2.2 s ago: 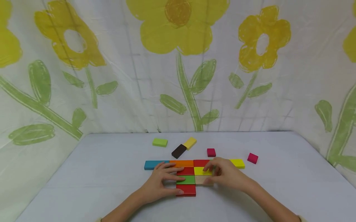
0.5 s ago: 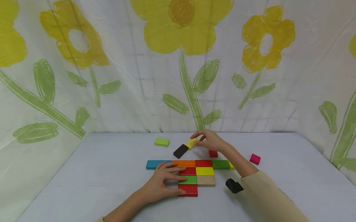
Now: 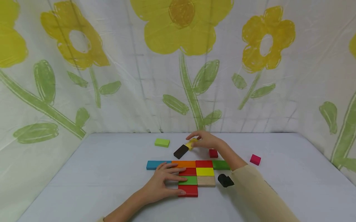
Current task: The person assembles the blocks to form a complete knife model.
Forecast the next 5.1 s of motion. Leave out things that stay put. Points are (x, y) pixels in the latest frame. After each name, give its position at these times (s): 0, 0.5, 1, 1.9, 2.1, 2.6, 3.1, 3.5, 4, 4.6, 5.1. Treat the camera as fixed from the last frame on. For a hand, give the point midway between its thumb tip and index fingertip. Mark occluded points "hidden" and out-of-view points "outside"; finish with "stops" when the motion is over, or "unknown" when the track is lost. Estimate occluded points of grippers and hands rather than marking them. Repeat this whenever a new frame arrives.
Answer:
pale yellow rectangular block: (192, 144) (194, 145) (195, 146) (197, 145) (199, 146) (202, 151) (204, 160) (206, 169) (208, 181) (208, 188) (207, 191)
right hand: (187, 143) (189, 146) (190, 146) (192, 146) (194, 146) (197, 151) (198, 160) (200, 170) (201, 183) (200, 188) (199, 191)

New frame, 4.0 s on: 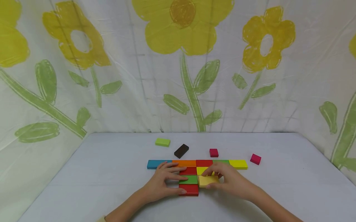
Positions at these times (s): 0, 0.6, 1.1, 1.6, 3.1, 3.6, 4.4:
pale yellow rectangular block: (209, 181) (209, 187) (208, 190) stops
right hand: (201, 183) (201, 187) (200, 190) (200, 191) (196, 168) (188, 156) (177, 149)

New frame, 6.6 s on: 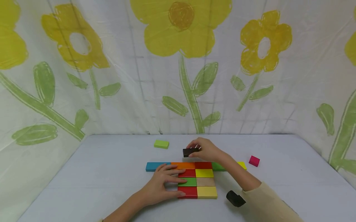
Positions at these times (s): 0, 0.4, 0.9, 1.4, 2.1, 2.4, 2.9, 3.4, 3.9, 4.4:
dark brown rectangular block: (191, 152) (198, 154) (207, 158) (216, 162) (222, 167) (222, 170) (222, 172) stops
right hand: (186, 153) (193, 155) (201, 159) (211, 163) (217, 169) (217, 171) (216, 174) stops

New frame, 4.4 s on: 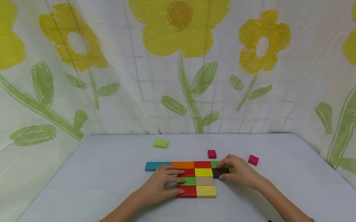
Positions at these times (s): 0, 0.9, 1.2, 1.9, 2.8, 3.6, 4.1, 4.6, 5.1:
light green rectangular block: (161, 144) (161, 144) (161, 144) (161, 144) (161, 143) (170, 145) (170, 145) (172, 144) (179, 144)
right hand: (215, 174) (197, 155) (186, 150) (168, 144) (163, 144) (171, 145) (166, 144) (167, 143) (174, 143)

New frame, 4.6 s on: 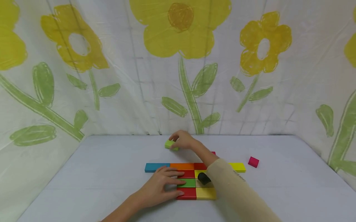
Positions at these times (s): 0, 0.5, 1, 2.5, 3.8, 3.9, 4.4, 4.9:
light green rectangular block: (172, 146) (179, 145) (186, 148) (215, 171) (224, 183) stops
right hand: (168, 144) (174, 144) (182, 148) (208, 172) (217, 183) stops

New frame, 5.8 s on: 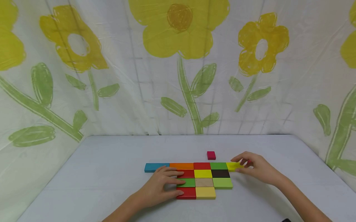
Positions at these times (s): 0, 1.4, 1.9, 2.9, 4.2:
small magenta square block: hidden (250, 166) (250, 167) (240, 169) (234, 174)
right hand: (231, 167) (250, 165) (251, 167) (240, 170) (233, 176)

